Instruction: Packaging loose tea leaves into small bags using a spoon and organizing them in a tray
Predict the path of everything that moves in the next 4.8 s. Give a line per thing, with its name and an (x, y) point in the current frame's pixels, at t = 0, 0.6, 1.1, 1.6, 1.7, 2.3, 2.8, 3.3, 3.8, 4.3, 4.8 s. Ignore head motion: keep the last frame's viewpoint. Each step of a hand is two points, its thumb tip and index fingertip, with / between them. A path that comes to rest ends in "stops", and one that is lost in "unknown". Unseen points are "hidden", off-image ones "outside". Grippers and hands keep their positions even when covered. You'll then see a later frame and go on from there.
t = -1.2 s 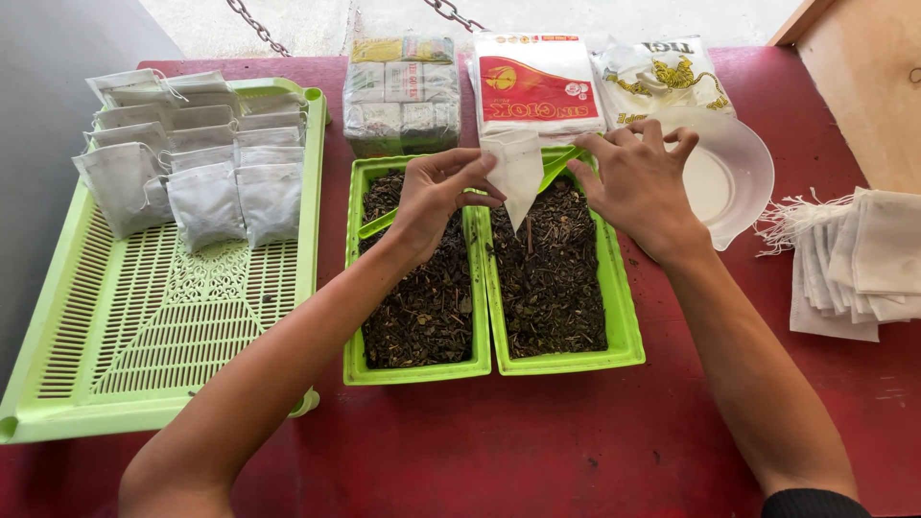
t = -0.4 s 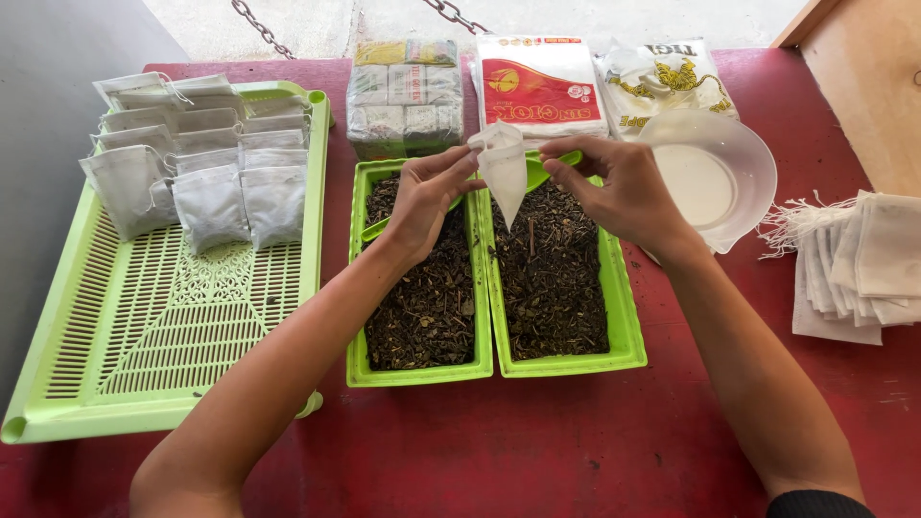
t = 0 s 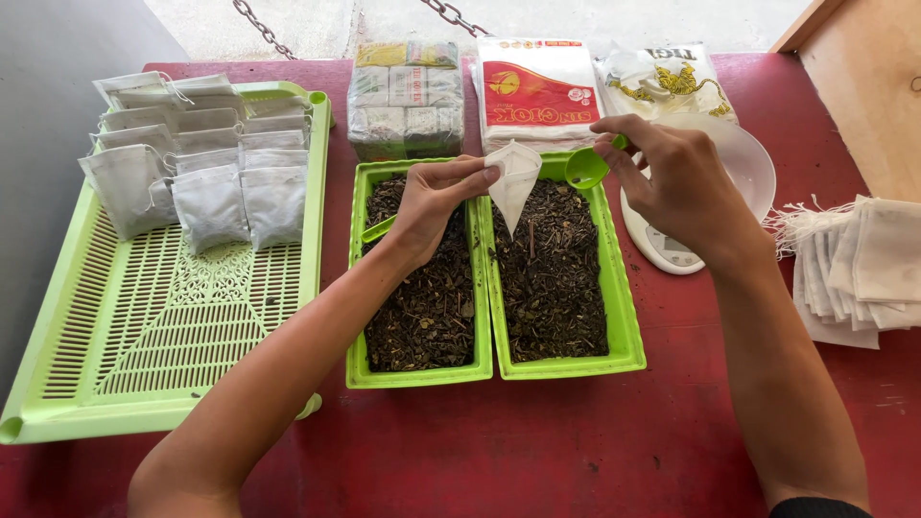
small white drawstring tea bag: (512, 181) (510, 184) (511, 187) (512, 190) (513, 194) (513, 202) (512, 204) (514, 200) (517, 185) (518, 192) (517, 194)
green plastic spoon: (597, 158) (589, 166) (587, 166) (582, 158) (585, 154) (612, 131) (588, 132) (614, 132) (602, 160) (588, 170) (599, 168)
left hand: (495, 180)/(498, 166) (495, 169)/(494, 154) (495, 176)/(496, 159) (497, 178)/(497, 163) (500, 181)/(499, 167) (506, 189)/(497, 186) (503, 188)/(496, 181) (496, 182)/(495, 174) stops
right hand: (600, 152)/(598, 130) (604, 155)/(601, 153) (607, 139)/(599, 146) (604, 133)/(594, 140) (612, 128)/(603, 135) (661, 86)/(658, 92) (629, 122)/(628, 118) (650, 101)/(657, 110) (610, 130)/(623, 131) (593, 144)/(600, 149) (605, 137)/(616, 142)

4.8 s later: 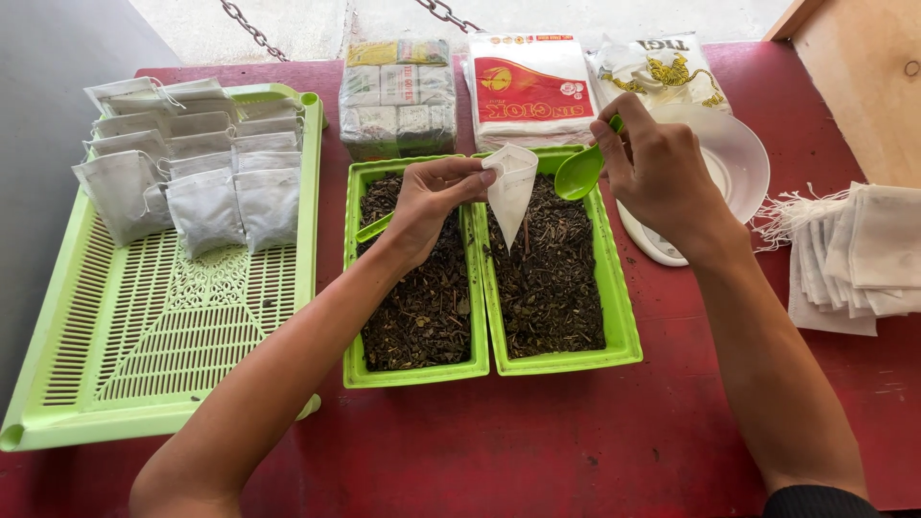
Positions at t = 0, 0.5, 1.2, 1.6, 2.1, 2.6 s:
small white drawstring tea bag: (509, 190) (511, 193) (509, 191) (510, 202) (516, 211) (516, 202)
green plastic spoon: (590, 161) (578, 167) (596, 150) (628, 124) (601, 136) (607, 128)
left hand: (491, 179)/(490, 169) (494, 177)/(491, 160) (486, 177)/(489, 170) (494, 187)/(493, 176) (501, 196)/(502, 188) (499, 190)/(500, 180)
right hand: (595, 131)/(607, 135) (583, 142)/(585, 144) (613, 127)/(621, 117) (656, 84)/(680, 81) (619, 116)/(641, 107) (629, 118)/(636, 105)

